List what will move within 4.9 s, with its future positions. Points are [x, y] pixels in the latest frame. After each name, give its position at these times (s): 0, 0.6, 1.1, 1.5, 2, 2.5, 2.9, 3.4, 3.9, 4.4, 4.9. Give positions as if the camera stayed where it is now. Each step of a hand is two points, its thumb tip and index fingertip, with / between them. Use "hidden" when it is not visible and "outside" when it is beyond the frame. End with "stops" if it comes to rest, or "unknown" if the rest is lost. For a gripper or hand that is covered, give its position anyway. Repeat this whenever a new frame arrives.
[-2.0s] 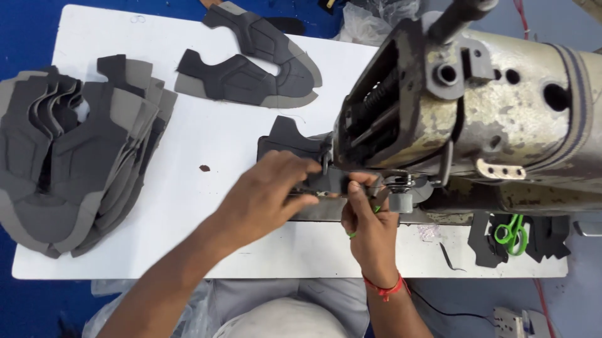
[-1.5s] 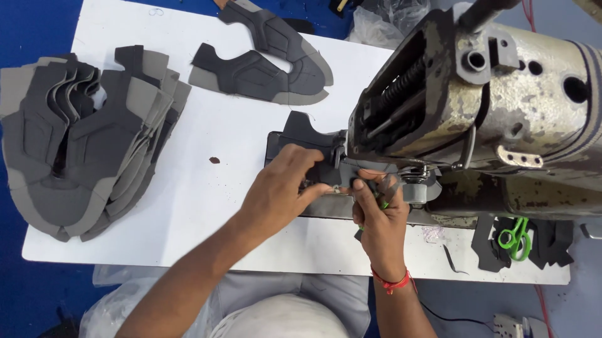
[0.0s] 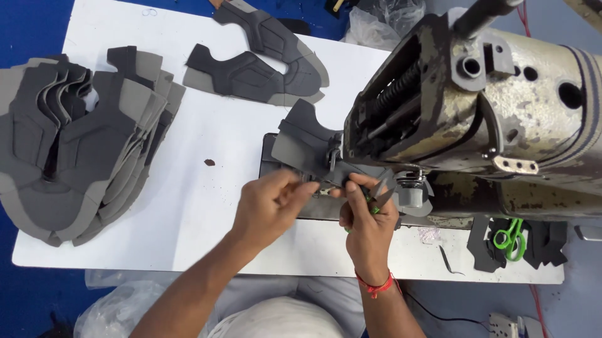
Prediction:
green thread snips: [374, 202] [376, 207] [383, 204] [395, 216] [406, 228] [385, 215] [345, 293] [350, 279] [355, 290] [292, 300] [400, 289]
black and grey shoe upper: [334, 161] [330, 154] [332, 135] [324, 127] [317, 138] [308, 144] stops
black and grey shoe upper: [68, 158] [68, 158] [68, 158] [68, 158] [68, 158] [68, 158] [68, 158] [68, 158] [83, 155] [81, 228] [331, 250]
black Y-shaped fabric piece: hidden hidden hidden [375, 217] [375, 217] [376, 221] [336, 255] [295, 266] [310, 278] [247, 292] [307, 270]
left hand: [308, 184]/[303, 189] [317, 156]/[314, 179] [321, 144]/[317, 170] [316, 160]/[313, 165] [310, 169]/[313, 177] [291, 251]/[290, 246] [326, 238]/[339, 235] [262, 233]/[264, 222] [67, 164]/[4, 171] [52, 236]/[40, 204] [276, 261]/[278, 228]
right hand: [356, 186]/[353, 176] [354, 187]/[361, 171] [361, 186]/[365, 174] [407, 166]/[408, 161] [394, 217]/[396, 208] [377, 220]/[388, 209] [350, 280]/[340, 268] [327, 276]/[323, 263] [338, 287]/[328, 276] [268, 303]/[266, 294] [378, 274]/[379, 288]

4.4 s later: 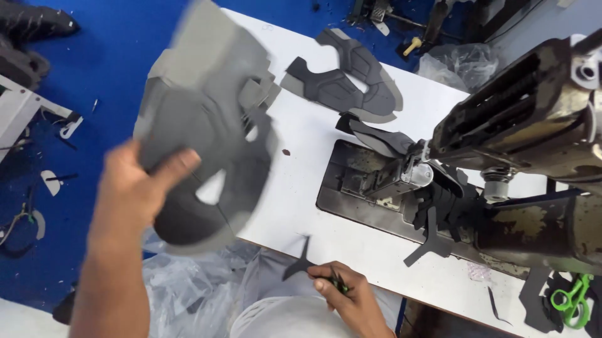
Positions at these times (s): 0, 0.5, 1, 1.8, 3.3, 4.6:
green thread snips: [339, 283] [444, 296] [459, 297] [424, 261] [413, 260] [416, 264]
black and grey shoe upper: [209, 160] [383, 242] [378, 243] [373, 243] [364, 239] [370, 241]
black Y-shaped fabric piece: [301, 264] [362, 251] [431, 237] [373, 221] [361, 210] [368, 218]
left hand: [195, 156]/[185, 136] [342, 230]/[345, 205] [369, 230]/[365, 209] [358, 225]/[355, 226] [347, 215]/[339, 223] [355, 228]/[351, 226]
right hand: [318, 279]/[313, 275] [422, 278]/[421, 293] [441, 269]/[448, 258] [409, 244]/[404, 234] [398, 253]/[386, 236] [383, 254]/[382, 243]

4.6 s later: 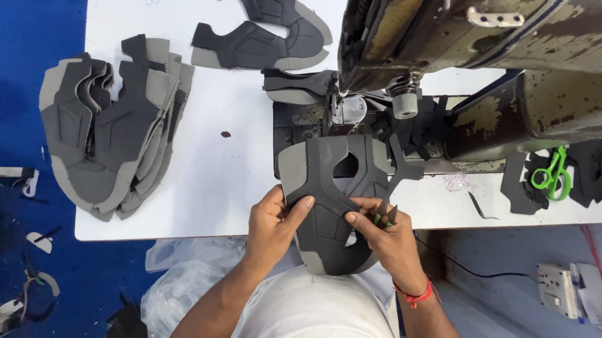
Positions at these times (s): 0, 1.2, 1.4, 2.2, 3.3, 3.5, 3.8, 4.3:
green thread snips: [385, 217] [398, 244] [398, 245] [400, 223] [397, 189] [397, 180] [395, 161] [373, 153]
black and grey shoe upper: [334, 207] [351, 223] [346, 225] [345, 207] [344, 196] [342, 190] [339, 173] [306, 153]
black Y-shaped fabric piece: [320, 186] [338, 199] [338, 200] [341, 177] [339, 153] [337, 145] [335, 128] [332, 112]
left hand: [309, 200]/[307, 198] [326, 200]/[320, 176] [328, 202]/[318, 182] [332, 153]/[329, 146] [321, 155]/[306, 132] [319, 148]/[309, 127] [320, 127]/[311, 116] [325, 92]/[333, 80]
right hand: [349, 216]/[347, 204] [364, 232]/[370, 220] [363, 233]/[367, 221] [365, 215]/[368, 206] [365, 185]/[365, 180] [364, 176]/[365, 171] [363, 159]/[363, 158] [343, 145]/[340, 157]

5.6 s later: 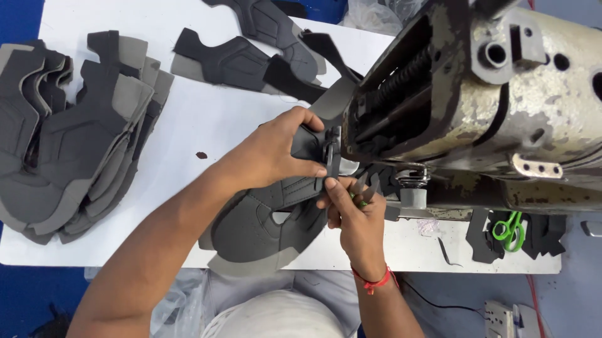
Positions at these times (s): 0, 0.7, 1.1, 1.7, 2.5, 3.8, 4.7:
green thread snips: [362, 195] [361, 231] [414, 240] [401, 223] [398, 219] [323, 211] [272, 272]
black and grey shoe upper: [315, 75] [315, 75] [315, 75] [315, 75] [315, 75] [183, 78] [214, 33]
black and grey shoe upper: [282, 202] [300, 189] [331, 193] [325, 180] [330, 184] [277, 228] [277, 228]
black Y-shaped fabric piece: [327, 146] [319, 119] [299, 134] [291, 130] [290, 132] [263, 148] hidden
left hand: [322, 173]/[316, 128] [317, 156]/[303, 116] [316, 159]/[286, 134] [311, 158]/[281, 135] [309, 155]/[282, 132] [151, 131]/[118, 81] [282, 125]/[269, 89]
right hand: [333, 181]/[324, 187] [340, 218]/[351, 197] [379, 220]/[420, 189] [374, 208]/[391, 213] [369, 206]/[382, 205] [300, 212]/[325, 190] [252, 287]/[252, 240]

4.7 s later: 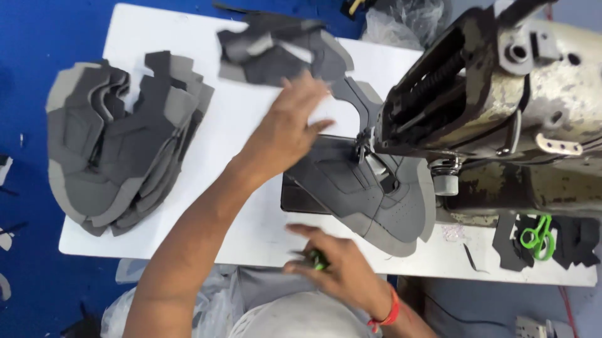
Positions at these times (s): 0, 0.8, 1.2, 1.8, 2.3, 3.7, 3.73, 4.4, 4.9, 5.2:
green thread snips: [313, 257] [408, 210] [414, 190] [419, 186] [422, 184] [402, 187] [401, 188] [417, 190] [419, 215] [415, 214]
black and grey shoe upper: [367, 183] [370, 166] [366, 162] [372, 155] [368, 153] [365, 147] [364, 147] [359, 123] [351, 129] [351, 142]
left hand: [328, 123]/[320, 91] [357, 197]/[348, 152] [363, 178]/[347, 137] [370, 193]/[347, 133] [363, 175]/[347, 135] [353, 177]/[340, 131] [355, 179]/[340, 134] [356, 149]/[358, 119] [351, 166]/[336, 128] [330, 204]/[327, 184]
right hand: [294, 270]/[294, 227] [379, 202]/[394, 172] [387, 183]/[397, 167] [395, 172]/[395, 178] [398, 170]/[401, 180] [377, 176]/[386, 175] [376, 176]/[386, 176] [400, 174]/[402, 166] [406, 212]/[417, 203] [403, 216]/[415, 209]

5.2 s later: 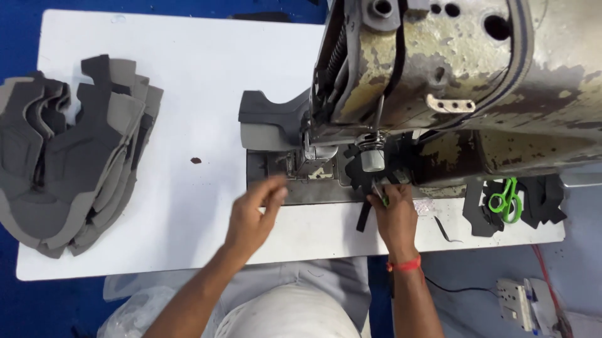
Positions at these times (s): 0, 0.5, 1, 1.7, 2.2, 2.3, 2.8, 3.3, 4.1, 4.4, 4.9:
green thread snips: [382, 195] [373, 219] [324, 237] [336, 252] [351, 253] [341, 258] [311, 268] [417, 267] [353, 252] [363, 248] [354, 240]
black and grey shoe upper: [56, 164] [56, 164] [56, 164] [56, 164] [78, 153] [66, 158] [204, 232] [321, 230] [311, 240] stops
black Y-shaped fabric piece: [370, 195] [309, 212] [274, 212] [289, 262] [303, 246] [294, 259] hidden hidden [308, 214] [298, 210] [285, 203]
left hand: [285, 195]/[281, 175] [310, 224]/[311, 222] [276, 223]/[273, 226] [200, 230]/[203, 223] [67, 168]/outside [43, 159]/outside [159, 271]/[162, 251] [295, 235]/[298, 214] [311, 249]/[300, 215] [294, 231]/[295, 216] [283, 220]/[283, 210]
right hand: [370, 198]/[381, 190] [345, 211]/[342, 203] [301, 240]/[301, 230] [315, 258]/[318, 249] [329, 256]/[324, 251] [317, 261]/[312, 256] [301, 283]/[301, 263] [399, 252]/[397, 250] [323, 240]/[325, 224] [337, 232]/[333, 220] [331, 232]/[322, 220]

